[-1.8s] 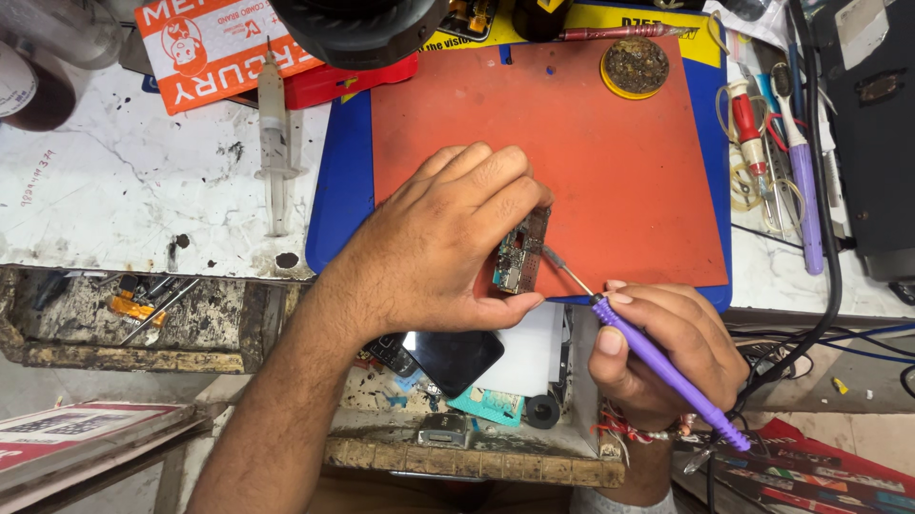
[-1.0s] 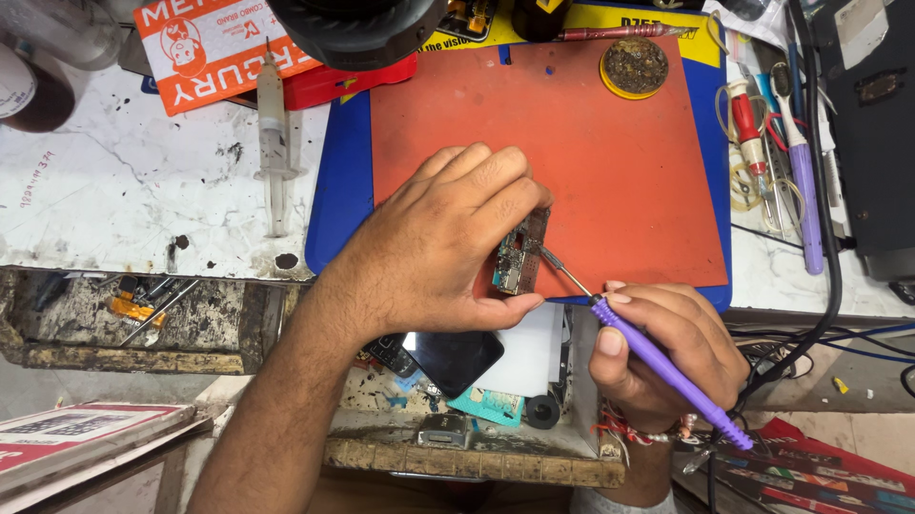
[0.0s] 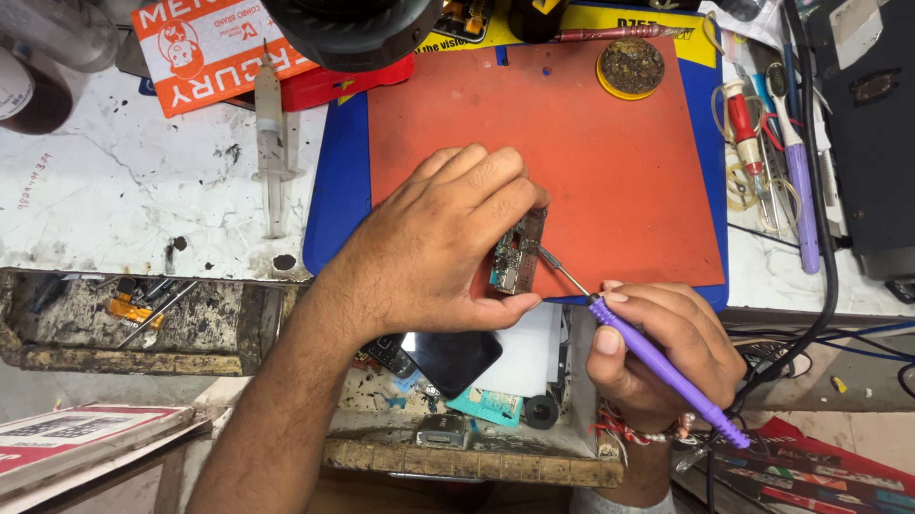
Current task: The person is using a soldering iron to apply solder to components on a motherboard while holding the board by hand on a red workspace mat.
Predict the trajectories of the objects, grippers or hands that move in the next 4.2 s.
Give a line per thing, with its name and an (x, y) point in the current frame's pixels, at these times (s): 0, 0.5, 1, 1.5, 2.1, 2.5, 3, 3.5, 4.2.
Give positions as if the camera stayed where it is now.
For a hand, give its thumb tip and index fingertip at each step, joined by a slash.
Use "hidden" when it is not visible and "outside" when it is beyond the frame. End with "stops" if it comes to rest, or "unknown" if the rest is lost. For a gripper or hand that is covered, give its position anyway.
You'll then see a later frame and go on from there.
purple-handled soldering tool: (639, 344) (638, 344) (635, 346) (637, 347) (640, 347) (665, 356) (653, 357) (649, 358) (646, 358)
left hand: (525, 305)/(534, 205) (523, 305)/(533, 205) (525, 306)/(532, 207) (528, 307)/(532, 206) (515, 298)/(561, 172) (474, 277)/(567, 165) (489, 277)/(481, 202) (503, 276)/(496, 212) (500, 279)/(495, 214)
right hand: (604, 315)/(623, 294) (602, 315)/(622, 295) (596, 317)/(616, 298) (599, 319)/(621, 298) (603, 319)/(624, 298) (633, 327)/(649, 307) (617, 328)/(630, 305) (611, 326)/(625, 303) (607, 327)/(622, 304)

